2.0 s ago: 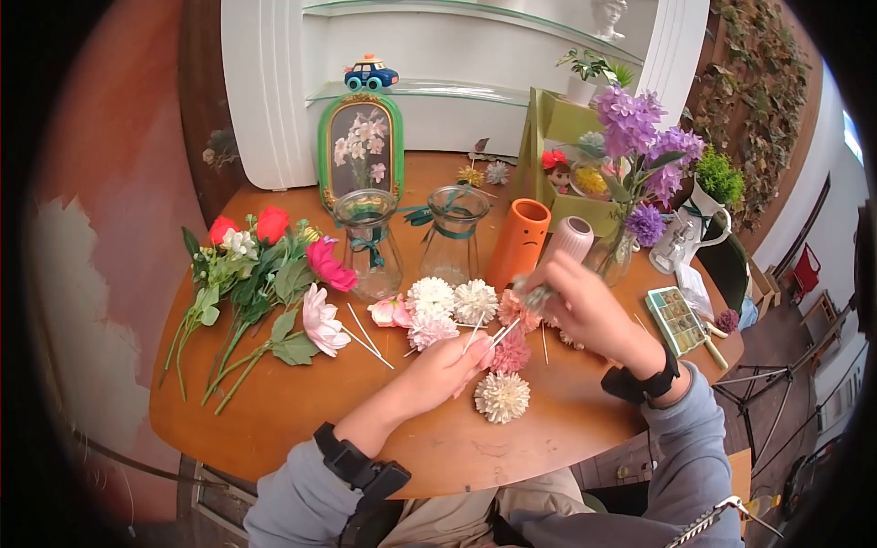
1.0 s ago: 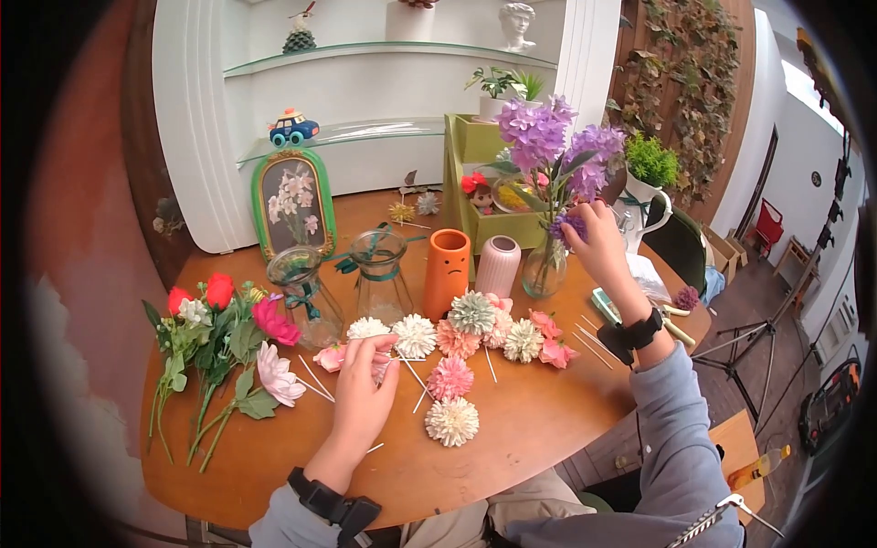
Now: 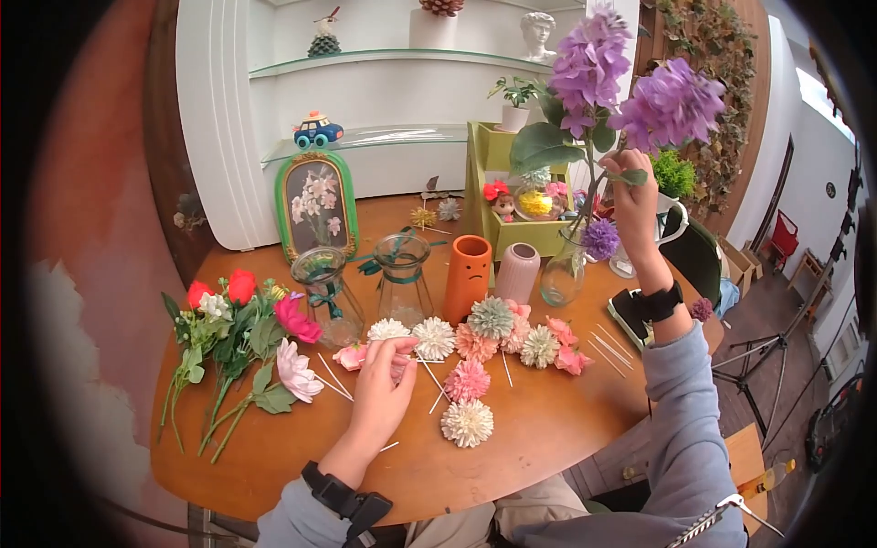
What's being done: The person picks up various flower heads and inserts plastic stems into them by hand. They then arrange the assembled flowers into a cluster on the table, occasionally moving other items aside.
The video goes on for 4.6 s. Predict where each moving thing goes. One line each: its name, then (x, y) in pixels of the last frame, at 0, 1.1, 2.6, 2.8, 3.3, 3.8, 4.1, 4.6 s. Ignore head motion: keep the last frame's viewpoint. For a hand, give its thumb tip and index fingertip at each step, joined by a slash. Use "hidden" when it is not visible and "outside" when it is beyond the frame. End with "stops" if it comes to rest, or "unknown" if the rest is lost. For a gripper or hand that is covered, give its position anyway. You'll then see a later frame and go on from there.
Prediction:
purple lilac sprig: (617, 103) (115, 201) (275, 281) stops
purple pompom flower: (599, 238) (599, 238) (603, 220) (530, 303) (477, 348) (483, 347) (498, 353) (541, 325)
white plastic stem: hidden hidden hidden hidden (462, 385) (470, 375) (461, 372) (461, 355)
left hand: (413, 365)/(414, 345) (205, 358)/(212, 345) (411, 341)/(425, 338) (428, 349)/(436, 333) (455, 388)/(450, 355) (460, 398)/(464, 387) (449, 380)/(457, 384) (435, 367)/(445, 374)
right hand: (608, 164)/(611, 166) (511, 328)/(491, 305) (621, 236)/(612, 227) (565, 309)/(554, 300) (502, 344)/(498, 333) (510, 343)/(507, 330) (503, 362)/(492, 322) (537, 318)/(529, 308)

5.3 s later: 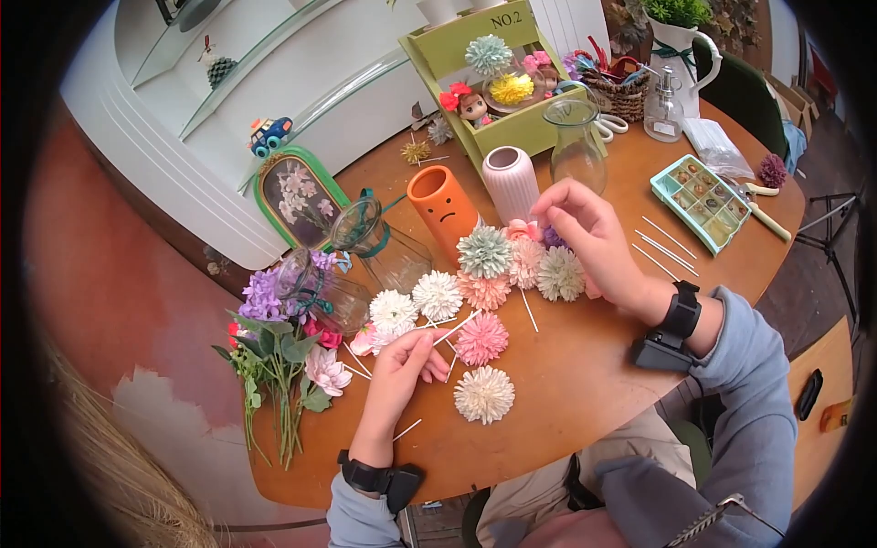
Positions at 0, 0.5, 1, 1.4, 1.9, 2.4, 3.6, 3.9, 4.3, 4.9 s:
purple pompom flower: (554, 236) (563, 217) stops
cream pompom flower: (484, 395) (484, 395) (482, 369) (477, 355) (476, 356) (487, 357) stops
pink pompom flower: (481, 337) (481, 337) (489, 322) (492, 314) stops
left hand: (428, 337)/(446, 331) (450, 361)/(450, 321) (477, 392)/(484, 342) (466, 371)/(471, 334) (465, 370)/(465, 336) (461, 364)/(467, 339) (457, 360)/(464, 339) (457, 363)/(465, 340) (460, 368)/(464, 340) (460, 370)/(464, 341)
right hand: (549, 215)/(538, 214) (529, 248)/(518, 255) (524, 259)/(515, 268) stops

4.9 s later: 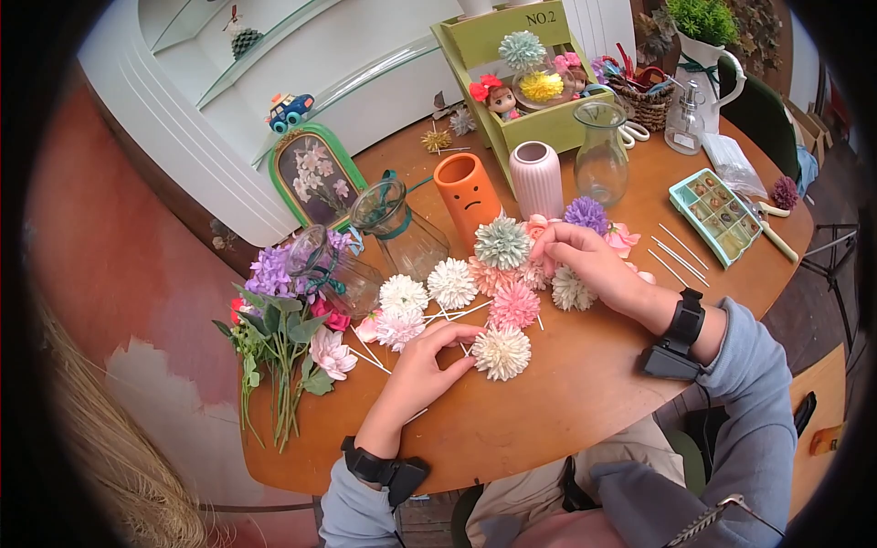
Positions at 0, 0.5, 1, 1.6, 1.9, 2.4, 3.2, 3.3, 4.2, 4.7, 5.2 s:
pale pink pompom flower: (399, 326) (399, 326) (399, 326) (399, 326) (387, 327) (376, 323) (381, 334) stops
left hand: (473, 361)/(479, 332) (471, 360)/(479, 331) (473, 363)/(478, 335) (467, 360)/(476, 333) (454, 350)/(460, 321) (420, 338)/(442, 313) (452, 337)/(452, 318) (459, 344)/(454, 320) (451, 350)/(446, 349) (450, 353)/(445, 351) (455, 365)/(448, 361)

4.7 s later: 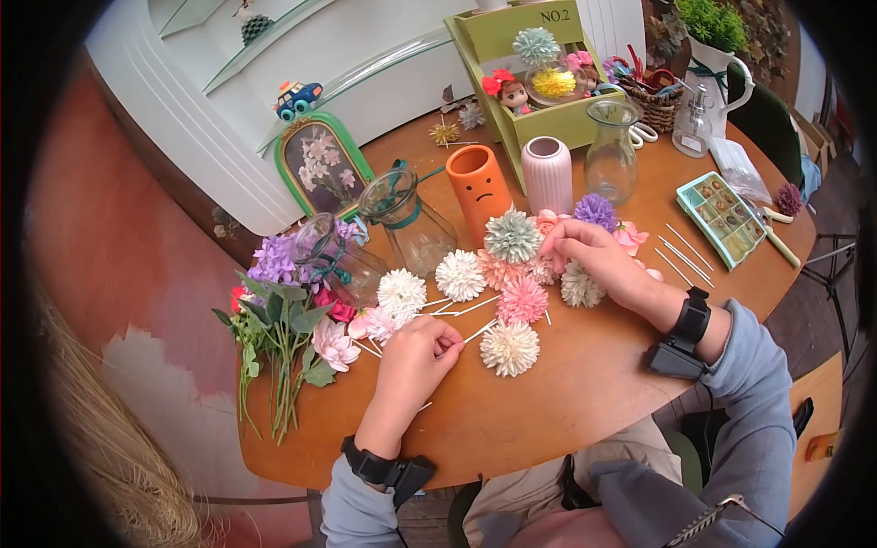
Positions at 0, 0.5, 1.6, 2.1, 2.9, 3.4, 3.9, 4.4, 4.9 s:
pale green pompom flower: (581, 286) (581, 286) (581, 286) (581, 286) (581, 286) (581, 286) (581, 286) (581, 286) (575, 304)
white plastic stem: (478, 333) (474, 334) (482, 331) (482, 331) (483, 333) (483, 331) (483, 331) (484, 312) (483, 340)
left hand: (457, 346)/(452, 344) (461, 359)/(455, 354) (463, 356)/(458, 354) (468, 354)/(458, 352) (472, 354)/(460, 351) (472, 352)/(462, 349) (471, 351)/(462, 349) (472, 337)/(469, 336) (473, 342)/(472, 333)
right hand: (558, 249)/(547, 257) (556, 245)/(547, 256) (558, 249)/(547, 258) (558, 249)/(547, 258) (557, 250)/(546, 259) (557, 251)/(546, 259) (557, 250)/(546, 260) (547, 267)/(525, 239) (547, 289)/(533, 247)

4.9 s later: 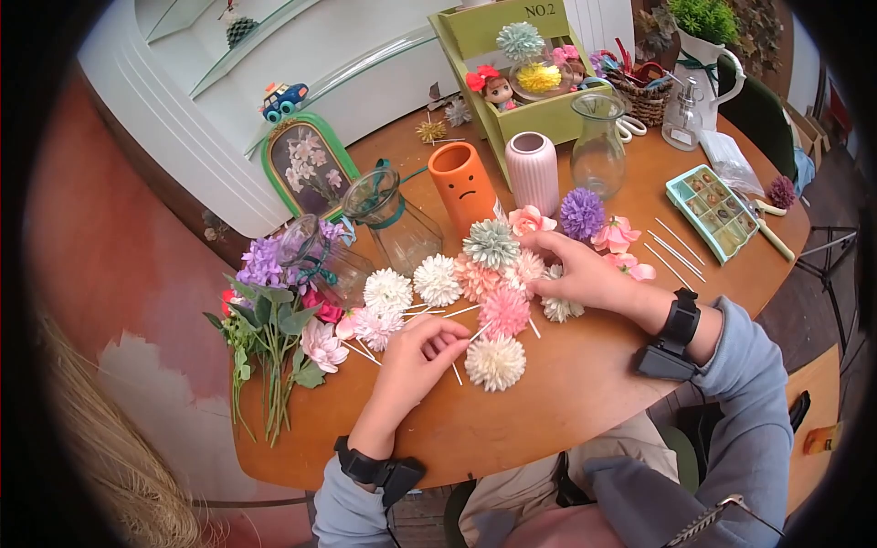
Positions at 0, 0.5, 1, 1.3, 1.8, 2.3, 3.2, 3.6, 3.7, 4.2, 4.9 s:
blue-green pompom flower: (491, 244) (491, 244) (506, 245) (507, 241) (516, 241) stops
white pompom flower: (388, 290) (395, 291) (411, 304) (422, 312) (456, 325) (460, 325) (460, 321) (448, 317) (448, 317) (433, 315) (427, 309)
pale pink pompom flower: (378, 326) (391, 323) (400, 334) (408, 345) (433, 357) (437, 357) (444, 360) (439, 358) (438, 358) (428, 354) (425, 356)
pale green pompom flower: (560, 301) (567, 383) stops
light peach pompom flower: (523, 271) (517, 300) stops
white plastic stem: (469, 340) (450, 356) (450, 356) (450, 356) hidden hidden hidden hidden hidden hidden hidden
white plastic stem: hidden (403, 366) (401, 374) (451, 345) (483, 374) (493, 372) (513, 365) (494, 315) (494, 319) (513, 339) (513, 339)
left hand: (458, 341)/(457, 332) (407, 325)/(391, 283) (414, 316)/(399, 289) (414, 315)/(408, 299) (441, 327)/(437, 309) (443, 327)/(438, 310) (445, 331)/(439, 309) (430, 323)/(426, 303) (428, 324)/(424, 302) (417, 318)/(414, 298) (396, 315)/(388, 292)
right hand: (533, 287)/(518, 245) (542, 270)/(526, 255) (550, 250)/(532, 242) (544, 255)/(524, 250) (522, 300)/(496, 289) (515, 355)/(475, 323) (519, 367)/(497, 368) (524, 306)/(499, 311) (527, 297)/(502, 303) (533, 278)/(518, 290) (529, 282)/(523, 284)

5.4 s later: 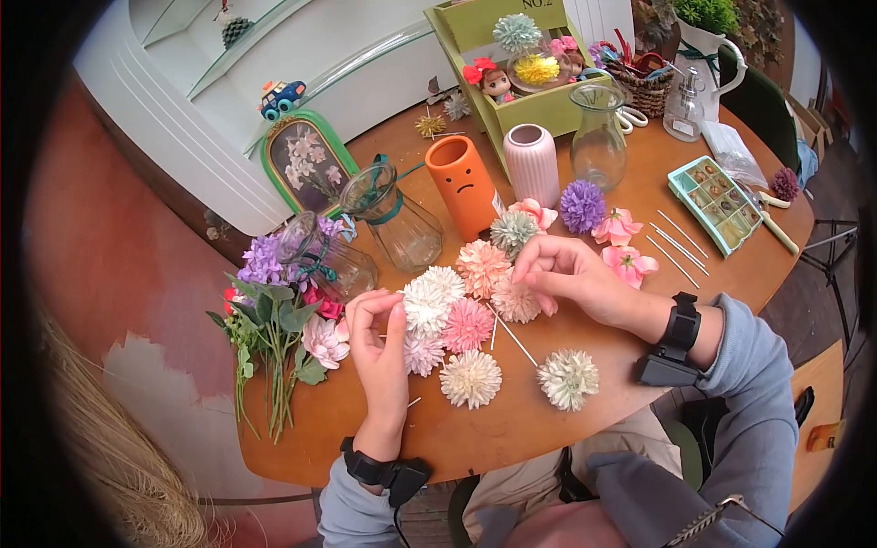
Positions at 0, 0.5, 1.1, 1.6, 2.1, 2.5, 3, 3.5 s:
blue-green pompom flower: (514, 233) (514, 233) (514, 233) (514, 233) (514, 233) (514, 233) (514, 233) (503, 252)
cream pompom flower: (470, 378) (470, 378) (470, 378) (470, 378) (470, 378) (470, 378) (471, 376) (455, 361)
pale green pompom flower: (567, 378) (567, 378) (573, 380) (577, 382) (573, 349) (547, 298) (565, 330) (565, 330)
right hand: (527, 278)/(521, 282) (527, 278)/(521, 282) (576, 386)/(508, 397) (542, 381)/(495, 377) (526, 317)/(501, 328) (553, 234)/(526, 228) (540, 252)/(516, 221) (534, 262)/(512, 239)

